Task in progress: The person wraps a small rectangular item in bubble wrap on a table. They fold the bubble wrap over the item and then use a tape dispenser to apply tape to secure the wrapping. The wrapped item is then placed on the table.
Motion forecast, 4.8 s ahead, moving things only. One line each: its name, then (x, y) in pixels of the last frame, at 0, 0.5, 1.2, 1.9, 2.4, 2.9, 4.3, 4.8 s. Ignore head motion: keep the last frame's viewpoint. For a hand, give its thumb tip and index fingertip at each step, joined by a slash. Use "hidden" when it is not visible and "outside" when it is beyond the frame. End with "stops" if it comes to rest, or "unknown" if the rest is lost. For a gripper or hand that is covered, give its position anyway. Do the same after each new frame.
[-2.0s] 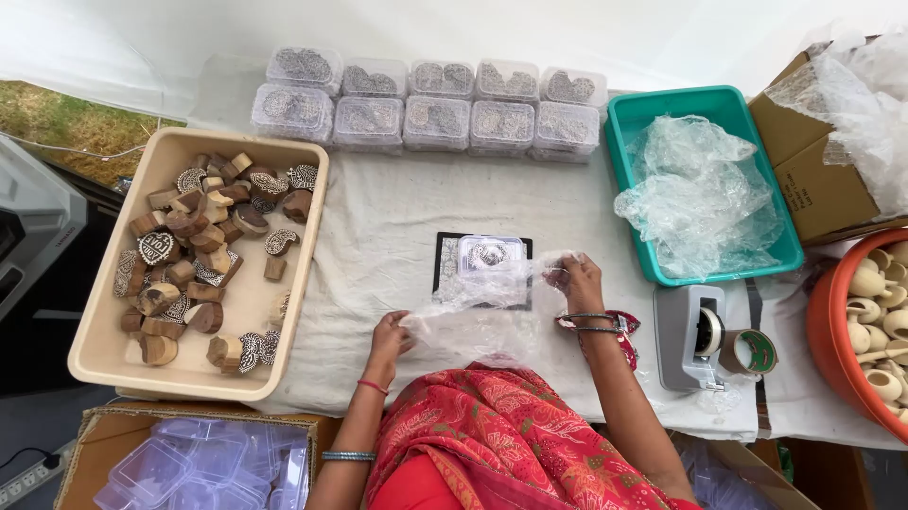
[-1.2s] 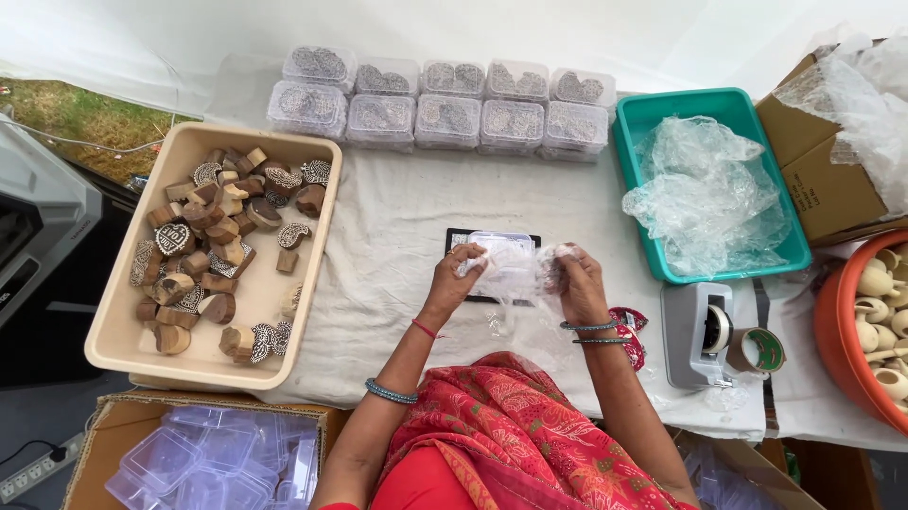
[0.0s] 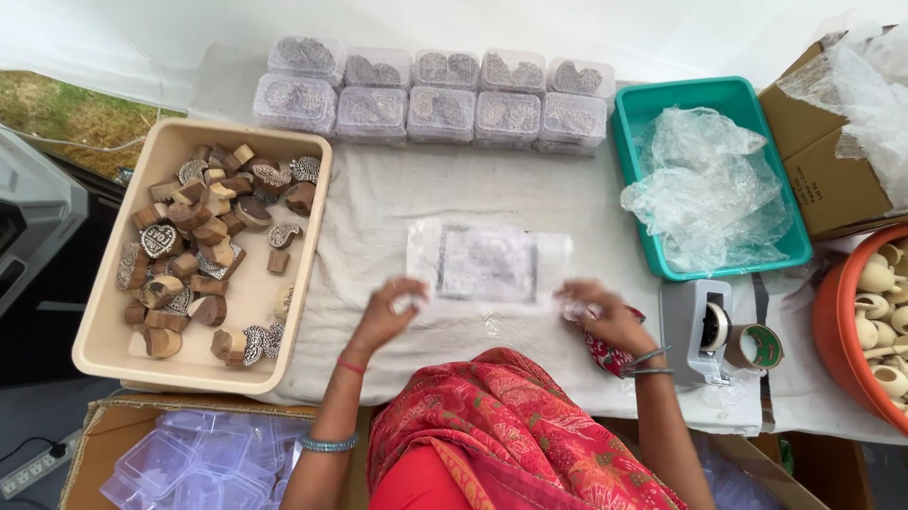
clear bubble wrap sheet: (488, 266) (492, 289) (493, 298) (499, 290) (490, 273) (489, 277) (509, 259) (505, 262)
left hand: (423, 306)/(425, 291) (416, 292)/(414, 291) (452, 329)/(429, 283) (430, 303)/(419, 265) (426, 290)/(425, 267) (450, 284)/(426, 249) (406, 260)/(397, 251) (415, 292)/(400, 260)
right hand: (573, 317)/(562, 299) (561, 293)/(567, 275) (534, 271)/(551, 247) (505, 253)/(511, 225) (532, 228)/(539, 226) (519, 222)/(526, 224) (581, 249)/(581, 257) (582, 252)/(584, 261)

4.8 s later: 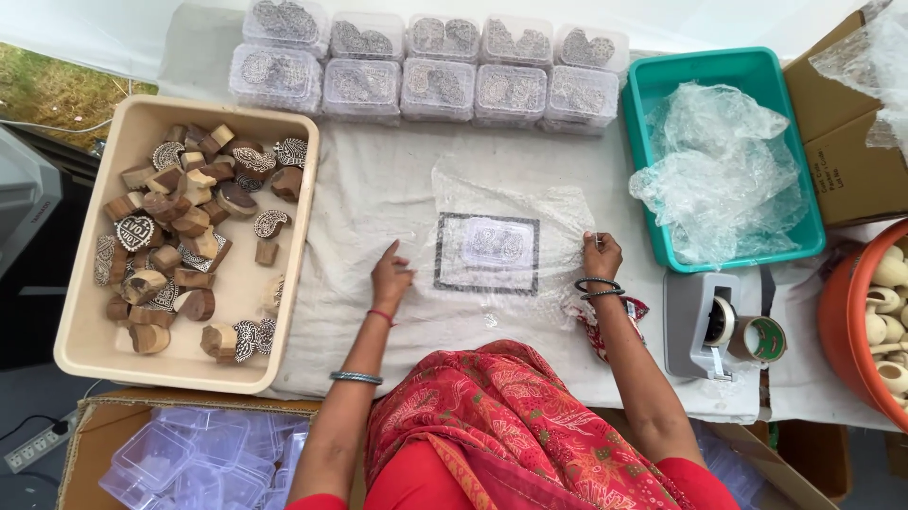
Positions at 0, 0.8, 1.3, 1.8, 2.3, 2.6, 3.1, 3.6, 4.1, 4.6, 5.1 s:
clear bubble wrap sheet: (508, 241) (491, 245) stops
left hand: (414, 273)/(398, 240) (400, 285)/(387, 259) (486, 304)/(488, 270) (443, 312)/(435, 305) (476, 267)/(479, 210) (468, 270)/(473, 210) (471, 274)/(462, 211) (467, 262)/(471, 236) stops
right hand: (588, 232)/(589, 241) (478, 262)/(495, 217) (481, 273)/(494, 217) (480, 275)/(494, 216) (492, 276)/(505, 211) (498, 282)/(514, 210) (495, 281)/(520, 214) (500, 276)/(516, 222) (511, 277)/(513, 232) (513, 273)/(516, 232) (503, 262)/(515, 229)

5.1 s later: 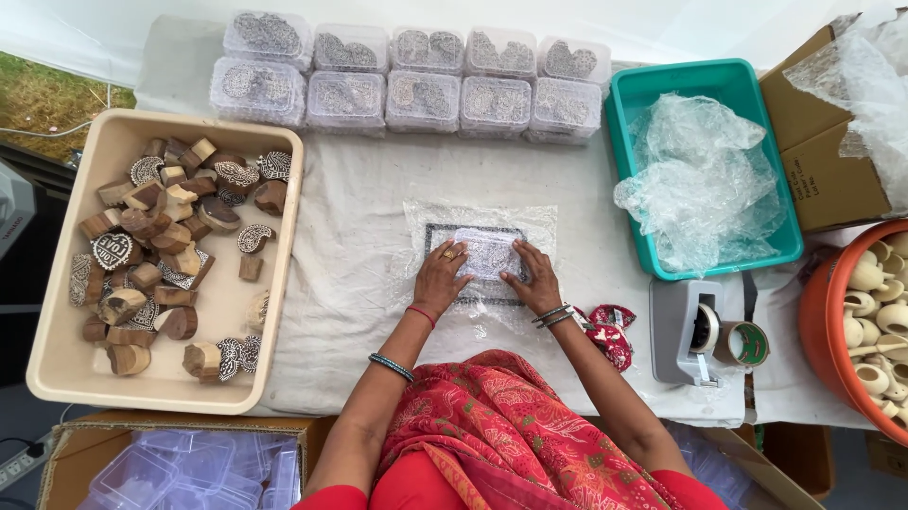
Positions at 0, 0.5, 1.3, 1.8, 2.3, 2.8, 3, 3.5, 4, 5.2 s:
left hand: (469, 277)/(467, 254) (466, 278)/(467, 254) (472, 271)/(466, 250) (470, 270)/(471, 238) (470, 270)/(470, 246) (471, 269)/(470, 245) (470, 271)/(469, 247) (471, 273)/(470, 249) (475, 277)/(468, 239) (469, 285)/(470, 224)
right hand: (500, 276)/(512, 243) (505, 266)/(528, 240) (504, 270)/(528, 226) (504, 275)/(496, 250) (504, 277)/(496, 256) (495, 278)/(497, 256) (503, 281)/(499, 260) (506, 281)/(502, 261) (498, 280)/(500, 263) (502, 290)/(517, 226)

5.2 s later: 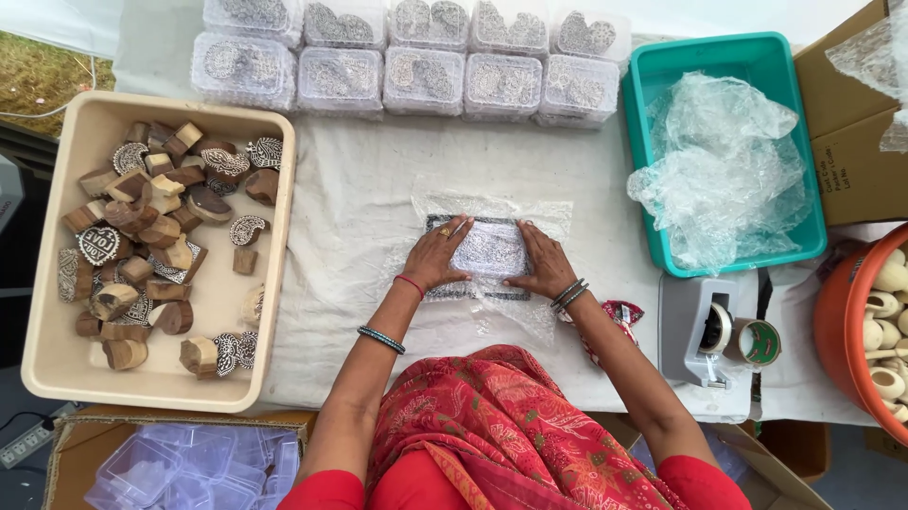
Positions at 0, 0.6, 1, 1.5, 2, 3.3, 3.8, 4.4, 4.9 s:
left hand: (470, 279)/(472, 217) (467, 248)/(455, 219) (431, 242)/(431, 235) (481, 270)/(455, 224) (430, 257)/(438, 240) (461, 251)/(475, 237) (449, 253)/(470, 241) (451, 257)/(468, 244) (476, 269)/(471, 233)
right hand: (504, 285)/(521, 219) (531, 257)/(531, 235) (539, 251)/(542, 250) (498, 277)/(515, 232) (524, 264)/(502, 253) (516, 262)/(514, 255) (536, 254)/(527, 248) (500, 265)/(508, 229) (503, 260)/(510, 225)

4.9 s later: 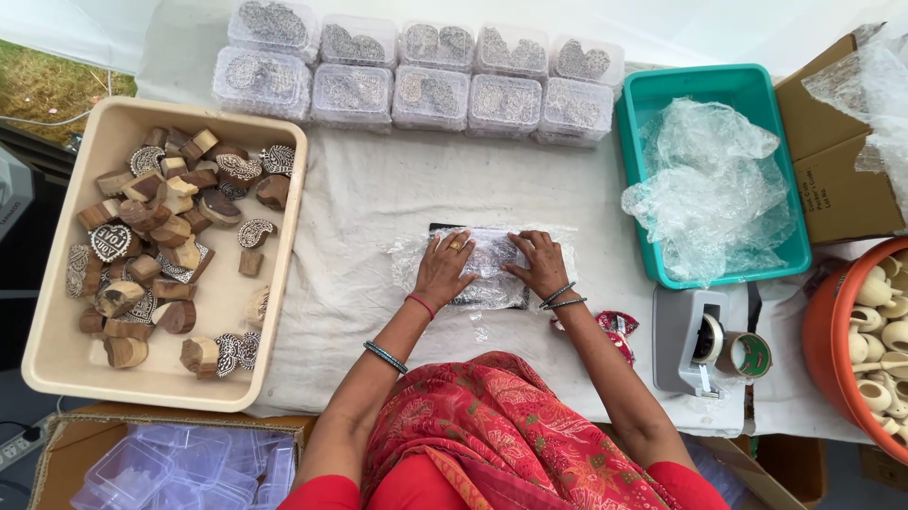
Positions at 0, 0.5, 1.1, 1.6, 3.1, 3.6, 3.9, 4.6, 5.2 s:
left hand: (476, 276)/(472, 242) (478, 268)/(468, 232) (446, 249)/(451, 244) (438, 270)/(442, 269) (475, 274)/(474, 259) (478, 263)/(473, 259) (479, 263)/(472, 260) (477, 260)/(475, 255) (456, 263)/(448, 265)
right hand: (503, 268)/(510, 234) (508, 243)/(519, 241) (530, 252)/(526, 244) (534, 267)/(528, 260) (524, 257)/(525, 250) (492, 280)/(500, 269) (492, 271)/(495, 265) (527, 265)/(530, 254) (523, 252)/(531, 249)

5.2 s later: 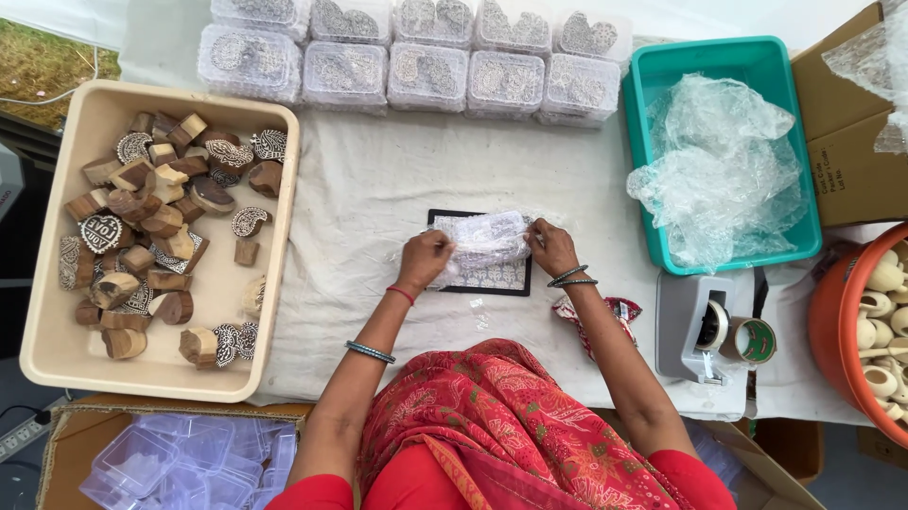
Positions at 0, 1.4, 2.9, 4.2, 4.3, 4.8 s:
left hand: (455, 246)/(447, 248) (447, 285)/(412, 250) (493, 277)/(493, 242) (482, 245)/(485, 238) stops
right hand: (524, 234)/(532, 230) (523, 235)/(525, 221) (527, 233)/(530, 228) (512, 243)/(506, 233) stops

